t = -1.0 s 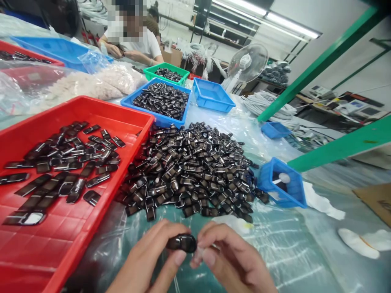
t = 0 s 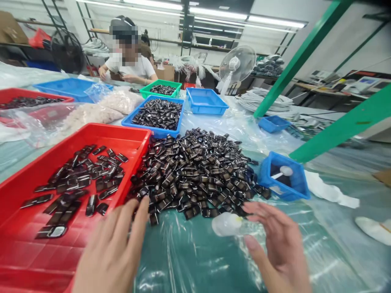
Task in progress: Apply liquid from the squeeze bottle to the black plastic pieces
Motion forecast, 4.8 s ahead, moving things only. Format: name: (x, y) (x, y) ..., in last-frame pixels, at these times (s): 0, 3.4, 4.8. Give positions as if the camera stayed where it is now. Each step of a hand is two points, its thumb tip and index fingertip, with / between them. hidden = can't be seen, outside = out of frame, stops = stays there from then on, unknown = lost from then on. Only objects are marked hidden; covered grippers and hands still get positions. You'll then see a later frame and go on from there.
black plastic piece: hidden (187, 256) (181, 251)
left hand: (143, 228)/(152, 200) (182, 263)/(194, 243) (176, 255)/(186, 236)

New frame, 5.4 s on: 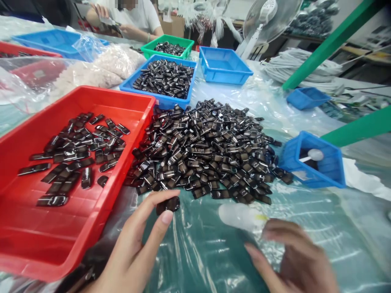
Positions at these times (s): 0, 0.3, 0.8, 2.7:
black plastic piece: (169, 205) (178, 221) (186, 238) hidden
left hand: (170, 211)/(176, 194) (177, 229)/(190, 211) (185, 249)/(198, 228) (87, 208)/(63, 172)
right hand: (242, 241)/(253, 228) (197, 238)/(183, 230) (210, 242)/(204, 249) unknown

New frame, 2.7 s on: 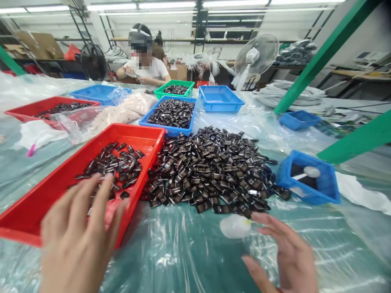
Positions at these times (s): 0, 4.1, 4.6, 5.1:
translucent squeeze bottle with yellow nozzle: (236, 226) hidden hidden (256, 229)
black plastic piece: hidden (201, 251) (201, 251) (181, 220)
left hand: (120, 211)/(114, 183) (198, 259)/(206, 236) (199, 261)/(207, 239) (179, 226)/(191, 213)

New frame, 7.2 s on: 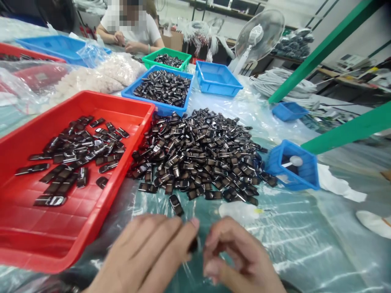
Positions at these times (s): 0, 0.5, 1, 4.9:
black plastic piece: (177, 205) (176, 205) (176, 207) (192, 246)
left hand: (169, 237)/(185, 213) (183, 210)/(172, 196) (179, 211)/(186, 198) (199, 256)/(203, 232)
right hand: (206, 263)/(213, 249) (228, 218)/(232, 197) (236, 215)/(236, 196) unknown

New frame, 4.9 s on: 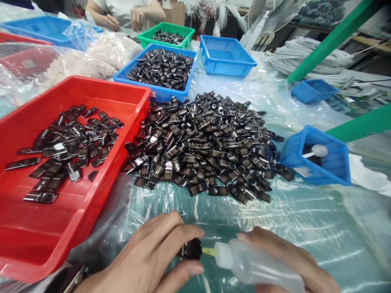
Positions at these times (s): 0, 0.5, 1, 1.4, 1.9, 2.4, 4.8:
translucent squeeze bottle with yellow nozzle: hidden (253, 222) (243, 216) (243, 216) (243, 216) (243, 216) hidden
black plastic piece: (191, 249) (165, 202) (165, 207) (166, 213) (177, 239) (178, 250) hidden
left hand: (198, 264)/(203, 236) (167, 213)/(172, 194) (163, 213)/(171, 194) (168, 222)/(178, 204) (177, 243)/(187, 233) (178, 261)/(186, 241) (129, 194)/(146, 170)

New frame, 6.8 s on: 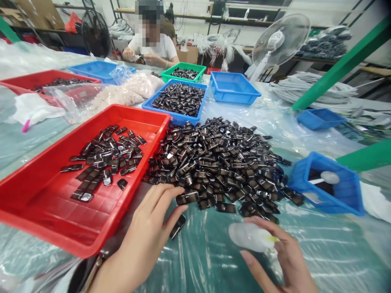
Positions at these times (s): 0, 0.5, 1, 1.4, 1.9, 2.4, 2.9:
translucent squeeze bottle with yellow nozzle: (250, 237) (250, 237) (241, 239) stops
black plastic piece: (188, 198) (194, 210) (195, 221) (191, 233) (192, 252) (183, 242) (190, 247)
black plastic piece: (177, 227) (177, 227) (177, 227) (187, 230) (206, 236) (203, 254) (211, 252)
left hand: (182, 203)/(182, 194) (183, 214)/(191, 205) (184, 224)/(194, 214) (184, 238)/(192, 221) (184, 238)/(190, 232) (176, 226)/(201, 216) (186, 252)/(196, 221)
right hand: (246, 243)/(251, 219) (246, 244)/(252, 219) (199, 255)/(185, 236) (200, 231)/(186, 226) (217, 253)/(213, 233) (210, 253)/(203, 224) (219, 264)/(220, 253)

